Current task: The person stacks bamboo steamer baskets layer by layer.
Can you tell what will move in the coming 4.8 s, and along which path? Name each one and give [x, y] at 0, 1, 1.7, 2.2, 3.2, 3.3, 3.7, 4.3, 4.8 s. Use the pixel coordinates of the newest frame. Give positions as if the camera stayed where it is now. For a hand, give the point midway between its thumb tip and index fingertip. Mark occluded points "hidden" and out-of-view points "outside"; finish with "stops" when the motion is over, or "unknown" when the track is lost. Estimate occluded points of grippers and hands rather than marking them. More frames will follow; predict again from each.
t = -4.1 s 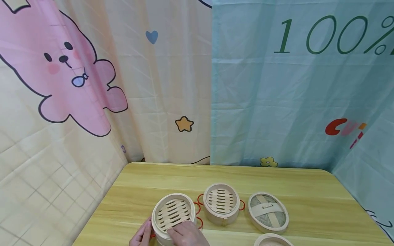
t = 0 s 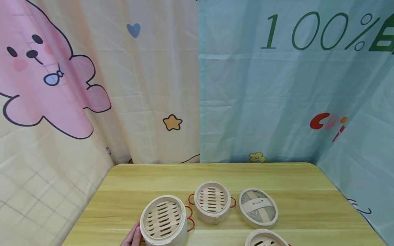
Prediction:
bamboo steamer basket with red handles: [267, 241] [249, 218] [185, 206] [165, 211] [163, 210] stops

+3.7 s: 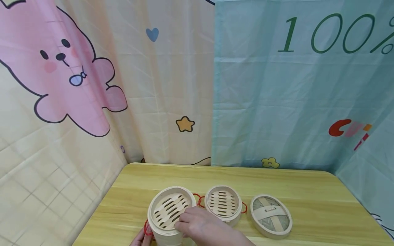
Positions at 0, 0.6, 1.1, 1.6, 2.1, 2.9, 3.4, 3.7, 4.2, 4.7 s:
right hand: [180, 236] [175, 235] [173, 232] [171, 233] stops

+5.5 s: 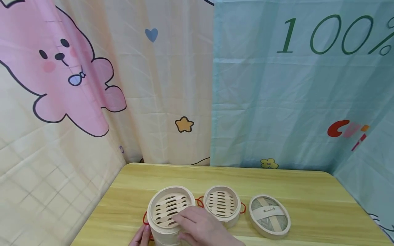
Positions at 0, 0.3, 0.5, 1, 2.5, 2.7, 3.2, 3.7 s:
right hand: [173, 228] [203, 209] [220, 210] [225, 223] [223, 224] stops

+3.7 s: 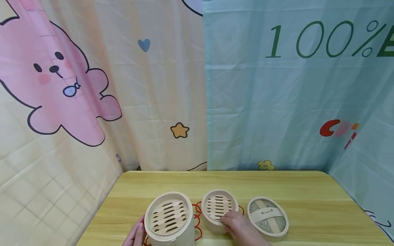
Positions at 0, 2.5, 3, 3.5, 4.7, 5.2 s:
bamboo steamer basket with red handles: [220, 209] [169, 202] [167, 204] stops
right hand: [221, 228] [177, 222] [176, 225] [173, 226] [168, 227] [166, 227]

